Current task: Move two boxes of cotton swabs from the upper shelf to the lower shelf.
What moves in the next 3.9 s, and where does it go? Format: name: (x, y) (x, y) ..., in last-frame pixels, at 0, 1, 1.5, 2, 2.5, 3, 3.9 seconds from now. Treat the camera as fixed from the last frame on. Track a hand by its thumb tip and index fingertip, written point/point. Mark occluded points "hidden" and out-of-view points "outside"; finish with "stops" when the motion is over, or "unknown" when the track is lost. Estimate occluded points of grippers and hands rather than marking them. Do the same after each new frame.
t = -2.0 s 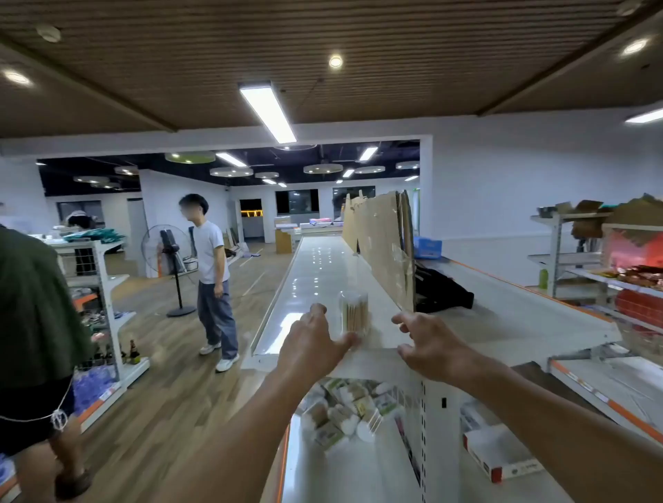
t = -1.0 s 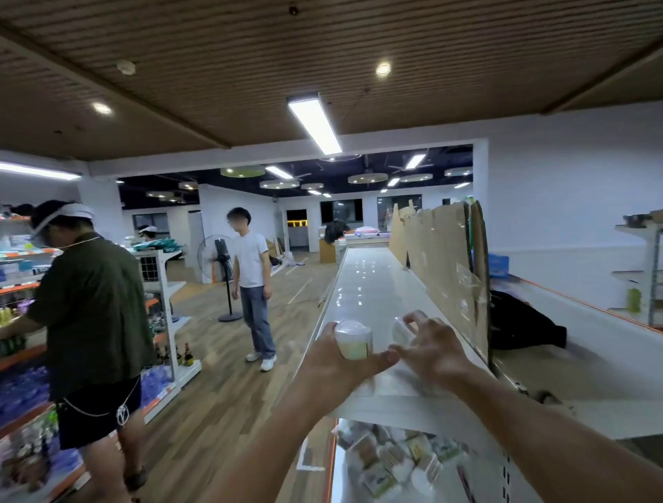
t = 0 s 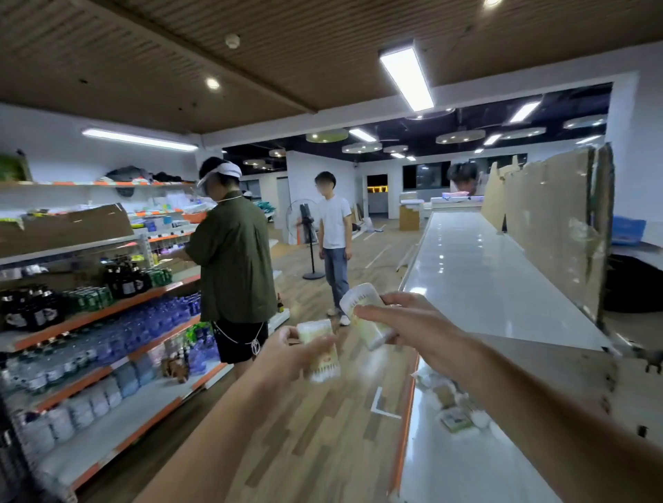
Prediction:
heart-shaped cotton swab box: (318, 349) (281, 287) (314, 265) (335, 253) (354, 239) (380, 237) (425, 239)
heart-shaped cotton swab box: (367, 314) (316, 286) (342, 263) (359, 254) (372, 244) (395, 239) (432, 240)
left hand: (337, 338)/(316, 340) (291, 287)/(283, 283) (321, 267)/(315, 263) (341, 253)/(338, 249) (359, 241)/(357, 238) (384, 237)/(381, 238) (428, 239)/(429, 244)
right hand: (355, 310)/(361, 309) (309, 289)/(320, 288) (338, 265)/(347, 264) (357, 255)/(365, 255) (370, 245)/(377, 245) (395, 241)/(400, 240) (435, 242)/(435, 244)

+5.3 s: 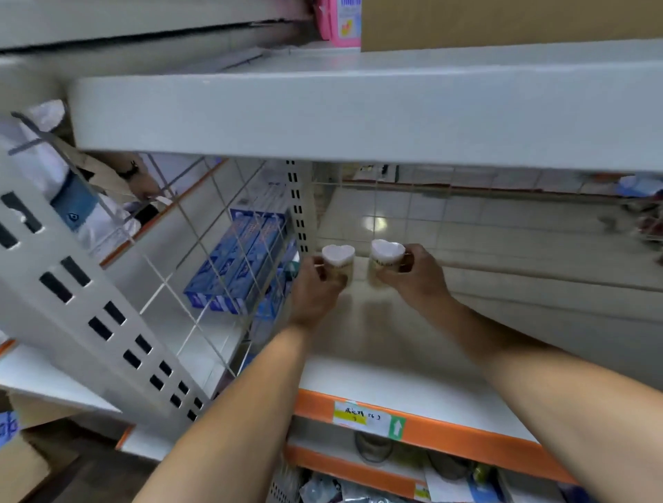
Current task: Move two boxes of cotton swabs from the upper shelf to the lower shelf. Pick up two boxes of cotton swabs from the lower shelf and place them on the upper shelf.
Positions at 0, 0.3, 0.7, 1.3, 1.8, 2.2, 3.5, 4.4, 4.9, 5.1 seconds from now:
heart-shaped cotton swab box: (338, 263) (333, 255) (332, 247) stops
heart-shaped cotton swab box: (385, 261) (370, 256) (363, 248) stops
left hand: (348, 278)/(332, 265) (344, 261)/(326, 249) (346, 254)/(327, 242) (336, 285)/(334, 279) (405, 297)/(390, 282) (463, 314)/(449, 293) outside outside outside outside
right hand: (373, 272)/(391, 250) (357, 267)/(377, 245) (350, 261)/(372, 237) (377, 271)/(398, 253) (460, 306)/(459, 276) (542, 357)/(527, 310) unknown

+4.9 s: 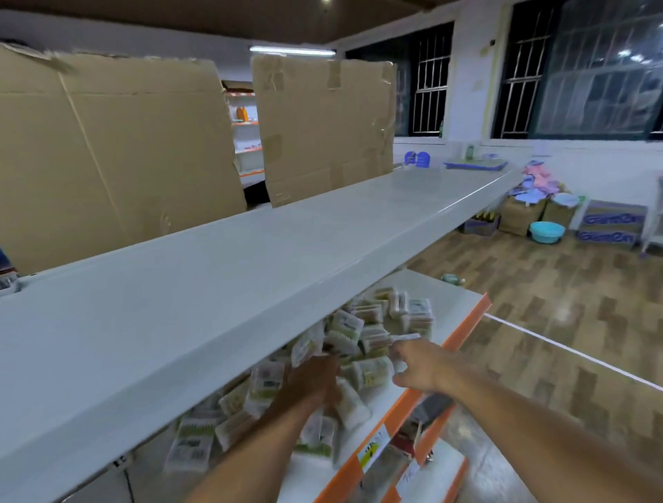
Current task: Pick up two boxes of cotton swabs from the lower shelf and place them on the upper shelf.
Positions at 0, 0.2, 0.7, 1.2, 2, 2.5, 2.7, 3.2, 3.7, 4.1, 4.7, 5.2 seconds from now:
heart-shaped cotton swab box: (350, 404) (350, 404) (353, 408) (354, 405) (333, 373) (247, 436) (177, 491) outside hidden hidden hidden hidden
heart-shaped cotton swab box: (372, 373) (372, 373) (367, 372) (372, 373) (358, 351) (286, 397) (238, 429) outside hidden hidden hidden hidden
left hand: (338, 393)/(337, 370) (337, 385)/(335, 368) (351, 383)/(332, 378) (367, 389)/(339, 382) (348, 370)/(333, 375) (258, 433)/(250, 437) (196, 481)/(183, 480) outside unknown
right hand: (397, 375)/(398, 361) (389, 364)/(387, 350) (379, 367)/(370, 357) (376, 382)/(377, 367) (358, 367)/(356, 353) (280, 411)/(285, 390) (234, 453)/(235, 428) outside unknown

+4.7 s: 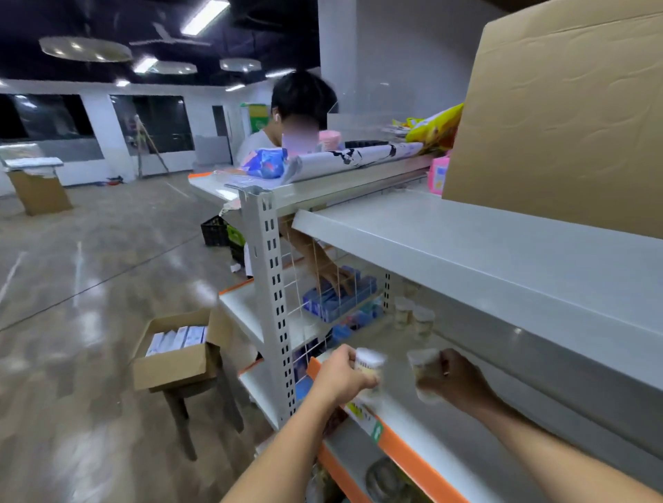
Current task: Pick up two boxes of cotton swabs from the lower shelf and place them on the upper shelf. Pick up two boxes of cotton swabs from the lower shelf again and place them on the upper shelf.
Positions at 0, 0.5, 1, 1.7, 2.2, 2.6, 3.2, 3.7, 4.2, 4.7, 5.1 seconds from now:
heart-shaped cotton swab box: (368, 372) (380, 331) (386, 320) (390, 314) (391, 314) (389, 318) (389, 318) (389, 318) hidden hidden hidden
heart-shaped cotton swab box: (426, 372) (413, 345) (410, 332) (412, 326) (412, 325) (410, 328) (410, 328) (410, 328) hidden hidden hidden
left hand: (381, 380)/(362, 362) (380, 338)/(380, 333) (383, 328)/(383, 312) (382, 325)/(389, 311) (385, 324)/(393, 309) (376, 337)/(382, 330) (421, 375)/(426, 370) outside outside unknown
right hand: (417, 385)/(429, 370) (406, 361)/(420, 349) (400, 345)/(415, 335) (401, 333)/(423, 328) (398, 334)/(420, 329) (410, 347)/(436, 344) (481, 421)/(500, 407) outside unknown

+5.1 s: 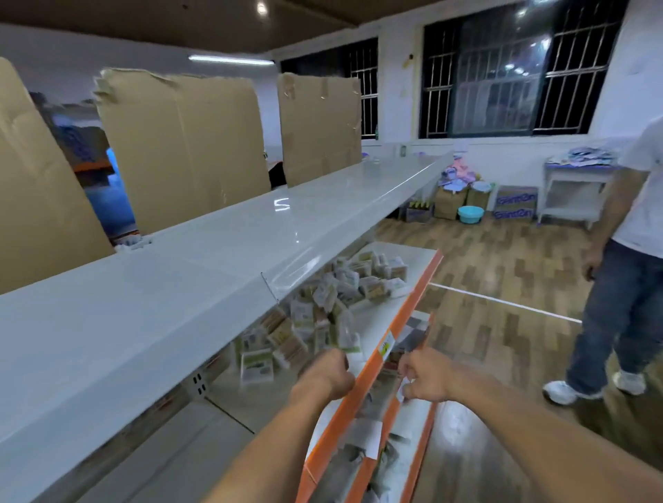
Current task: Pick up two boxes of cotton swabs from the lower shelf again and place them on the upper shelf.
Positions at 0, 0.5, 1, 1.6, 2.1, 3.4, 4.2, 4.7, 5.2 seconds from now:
heart-shaped cotton swab box: hidden hidden hidden (346, 297) (343, 297) (357, 293) (345, 286) (341, 306) (341, 359)
heart-shaped cotton swab box: hidden hidden hidden hidden hidden (350, 263) (353, 272) (347, 288) (336, 329)
left hand: (345, 376)/(343, 378) (362, 324)/(356, 324) (360, 306)/(350, 299) (354, 302)/(339, 292) (346, 296)/(334, 286) (354, 292)/(351, 293) (353, 292)/(346, 291) (349, 297)/(336, 303) (354, 346)/(326, 365)
right hand: (404, 391)/(403, 380) (403, 329)/(401, 324) (392, 299)/(389, 295) (383, 288)/(386, 288) (378, 286)/(370, 281) (353, 256)/(353, 260) (355, 273)/(341, 280) (347, 291)/(338, 294) (343, 338)/(326, 333)

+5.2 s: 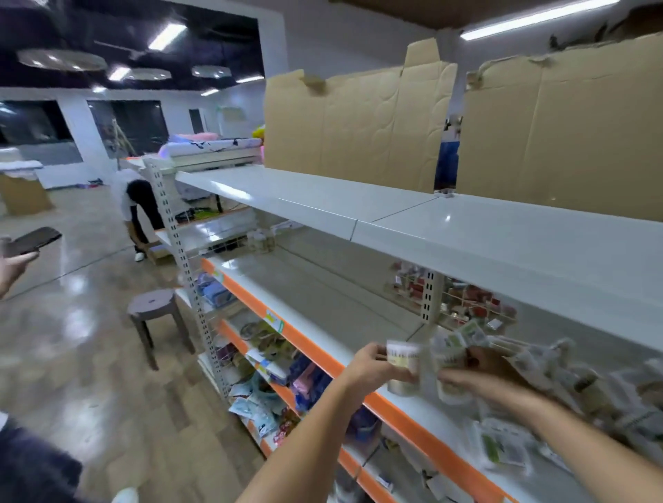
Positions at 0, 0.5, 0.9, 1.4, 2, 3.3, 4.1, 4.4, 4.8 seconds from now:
heart-shaped cotton swab box: (403, 367) (318, 346) (260, 336) (209, 316) (202, 278) (220, 248) (237, 240) stops
heart-shaped cotton swab box: (451, 371) (360, 343) (303, 327) (249, 309) (232, 270) (234, 246) (249, 244) (243, 238) (243, 237)
left hand: (417, 378)/(399, 355) (325, 358)/(313, 337) (267, 342)/(253, 326) (215, 320)/(202, 312) (207, 281)/(198, 274) (219, 252)/(221, 245) (237, 243)/(237, 238) stops
right hand: (434, 374)/(446, 362) (345, 349)/(361, 342) (290, 336)/(311, 330) (238, 314)/(254, 310) (223, 275)/(237, 271) (228, 250)/(233, 246) (240, 248)/(252, 245) (239, 244)/(241, 238) (238, 244)/(239, 238)

